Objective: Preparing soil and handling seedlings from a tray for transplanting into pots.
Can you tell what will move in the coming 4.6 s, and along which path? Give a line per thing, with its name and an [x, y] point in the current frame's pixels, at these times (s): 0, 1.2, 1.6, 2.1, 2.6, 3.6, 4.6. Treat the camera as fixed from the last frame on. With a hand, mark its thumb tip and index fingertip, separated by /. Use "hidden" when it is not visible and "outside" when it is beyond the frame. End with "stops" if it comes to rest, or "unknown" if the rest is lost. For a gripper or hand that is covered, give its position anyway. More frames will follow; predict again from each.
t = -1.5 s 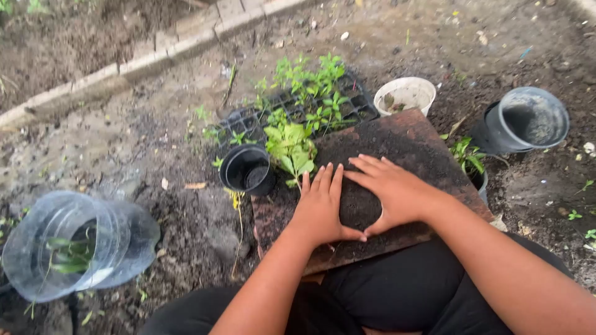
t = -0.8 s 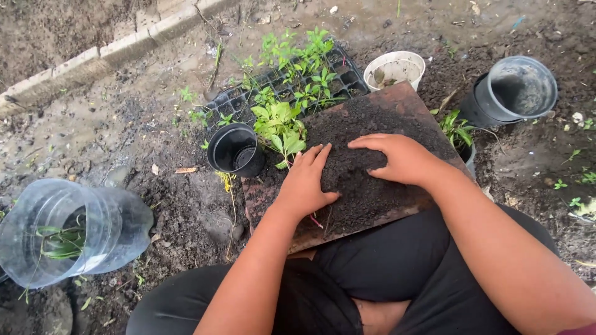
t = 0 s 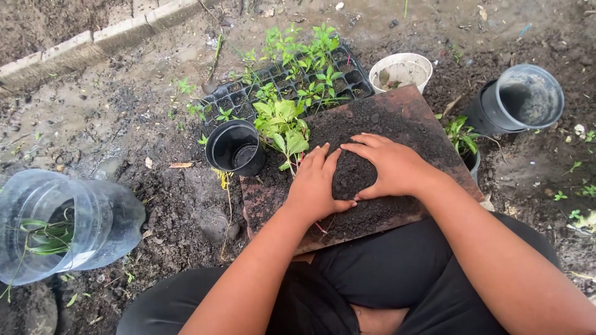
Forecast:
pile of dark soil: [354, 175] [359, 176] [348, 178] [363, 171] [370, 165] [363, 170] [376, 168]
left hand: [351, 207]/[336, 151] [359, 211]/[332, 142] [352, 206]/[331, 149] [352, 200]/[334, 156] [347, 215]/[327, 142] [348, 217]/[330, 146] [348, 215]/[334, 147]
right hand: [359, 200]/[347, 146] [349, 147]/[345, 142] [345, 196]/[336, 163] [375, 167]/[367, 151] [350, 213]/[336, 174] [351, 208]/[349, 177] [472, 158]/[474, 167]

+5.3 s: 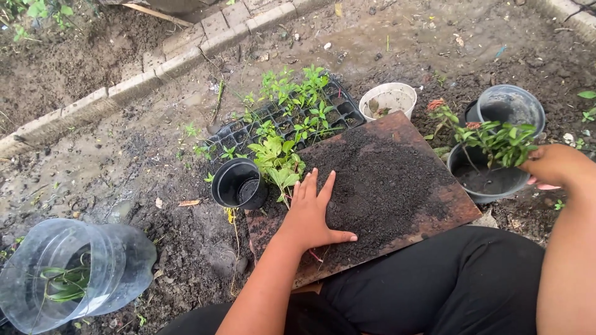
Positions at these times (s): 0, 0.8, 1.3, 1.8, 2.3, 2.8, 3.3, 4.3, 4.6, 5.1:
grey pot with red-flowered plant: [488, 167] [404, 112] [408, 115] stops
pile of dark soil: [377, 191] [377, 191] [377, 191] [377, 191] [364, 202] [360, 197] [351, 200] [343, 202] [344, 202] [349, 201]
left hand: [352, 240]/[332, 173] [354, 237]/[332, 172] [353, 236]/[333, 172] [352, 235]/[323, 170] [359, 232]/[315, 169] [354, 223]/[324, 174] [355, 242]/[321, 168] [351, 237]/[330, 177] stops
right hand: [527, 168]/[526, 175] [442, 102]/[440, 104] [453, 99]/[449, 117] [428, 101]/[411, 90] [322, 152]/[329, 151] [370, 163]/[355, 159] [349, 207]/[334, 169] [354, 227]/[340, 177] [358, 221]/[344, 181] [363, 206]/[346, 175]

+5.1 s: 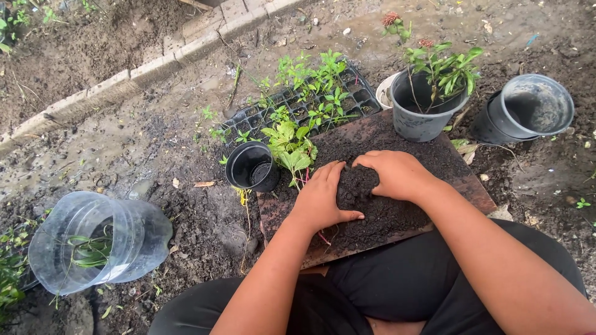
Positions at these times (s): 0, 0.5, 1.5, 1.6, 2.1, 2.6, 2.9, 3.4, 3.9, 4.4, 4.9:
pile of dark soil: [359, 188] [359, 184] [350, 188] [349, 187] [357, 181] [360, 196] [356, 195] [362, 194] [362, 197] [362, 204] [359, 206]
left hand: [361, 220]/[343, 164] [361, 216]/[342, 153] [352, 212]/[338, 171] [350, 209]/[338, 172] [349, 188]/[335, 148] [370, 234]/[339, 166] [369, 230]/[337, 164] [363, 230]/[337, 173] stops
right hand: [372, 192]/[356, 161] [368, 194]/[350, 151] [360, 200]/[345, 167] [363, 197]/[346, 169] [361, 181]/[353, 148] [360, 213]/[343, 159] [351, 212]/[342, 170] [375, 216]/[363, 178] [366, 215]/[360, 184] [362, 238]/[345, 187] [362, 238]/[347, 188]

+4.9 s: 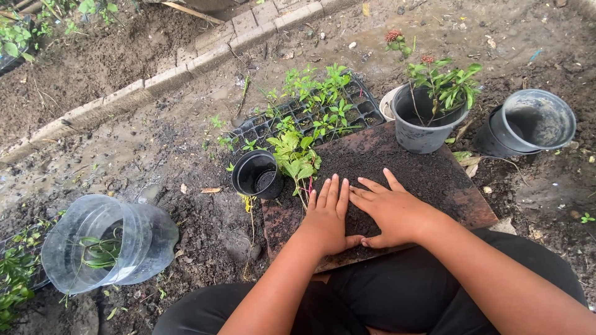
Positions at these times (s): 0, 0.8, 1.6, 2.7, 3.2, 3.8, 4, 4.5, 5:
leafy green seedling with roots: [296, 161] [296, 161] [296, 161] [296, 161] [296, 161] [296, 161] [296, 161] [300, 160] [303, 151]
left hand: [362, 239]/[343, 182] [360, 253]/[343, 186] [359, 237]/[343, 191] [359, 237]/[335, 178] [357, 238]/[336, 179] [313, 199]/[293, 200] [306, 201]/[292, 220] [308, 203]/[301, 221] [308, 201]/[304, 209]
right hand: [365, 245]/[351, 196] [360, 229]/[351, 199] [363, 232]/[358, 197] [361, 240]/[346, 190] [358, 241]/[340, 189] [374, 185]/[364, 166] [370, 186]/[362, 163] [369, 188]/[363, 174] [366, 192]/[359, 179]

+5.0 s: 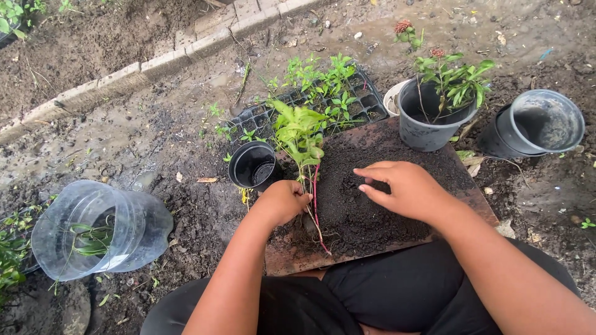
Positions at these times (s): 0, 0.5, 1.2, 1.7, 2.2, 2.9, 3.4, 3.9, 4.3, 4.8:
leafy green seedling with roots: [301, 143] [311, 126] [315, 123] [268, 98] [186, 71] [341, 102] [349, 116] stops
red- and tan-stemmed cuttings: [316, 183] [332, 174] [348, 178] [391, 142] [294, 184] stops
pile of dark soil: [363, 200] [363, 200] [363, 200] [363, 200] [363, 200] [363, 200] [363, 200] [381, 201] [372, 205] [372, 214]
left hand: [304, 195]/[300, 203] [321, 192]/[317, 196] [319, 192]/[318, 189] [275, 174]/[274, 173] [253, 146]/[255, 132] [353, 168]/[354, 158] [354, 181]/[356, 170] [353, 181]/[354, 169] [353, 182]/[356, 172] [354, 183]/[348, 175]
right hand: [365, 188]/[358, 175] [331, 220]/[334, 198] [353, 195]/[346, 186] [394, 148]/[388, 146] [327, 208]/[321, 185] [386, 158]/[378, 151] [393, 153]/[387, 140] [381, 156]/[382, 151] [367, 161]/[357, 153] [371, 195]/[348, 157]

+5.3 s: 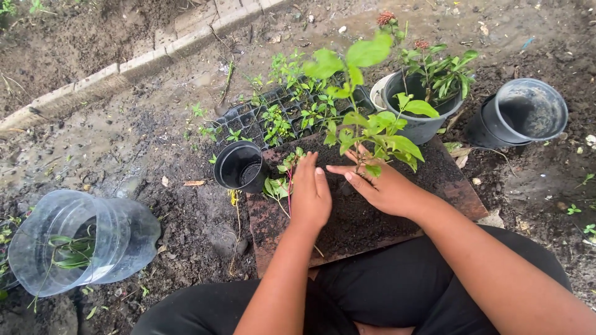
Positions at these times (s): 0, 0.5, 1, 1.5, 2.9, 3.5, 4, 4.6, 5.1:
leafy green seedling with roots: [361, 119] [347, 120] [332, 124] [342, 120] [341, 118] [331, 116] [329, 117] [341, 111] [336, 113]
pile of dark soil: [351, 202] [349, 201] [349, 208] [336, 201] [363, 206] [364, 211] [365, 198] [349, 193] [344, 197]
left hand: [318, 172]/[317, 155] [307, 176]/[325, 155] [315, 173]/[321, 153] [290, 140]/[308, 133] [335, 180]/[322, 156] [351, 175]/[355, 168] [346, 172]/[356, 162] [328, 182]/[331, 150] [287, 171]/[326, 143]
right hand: [350, 170]/[333, 166] [340, 169]/[324, 155] [334, 178]/[333, 173] [343, 172]/[333, 166] [339, 174]/[334, 162] [359, 188]/[344, 163] [388, 161]/[386, 146] [367, 181]/[356, 150] [338, 221]/[335, 162]

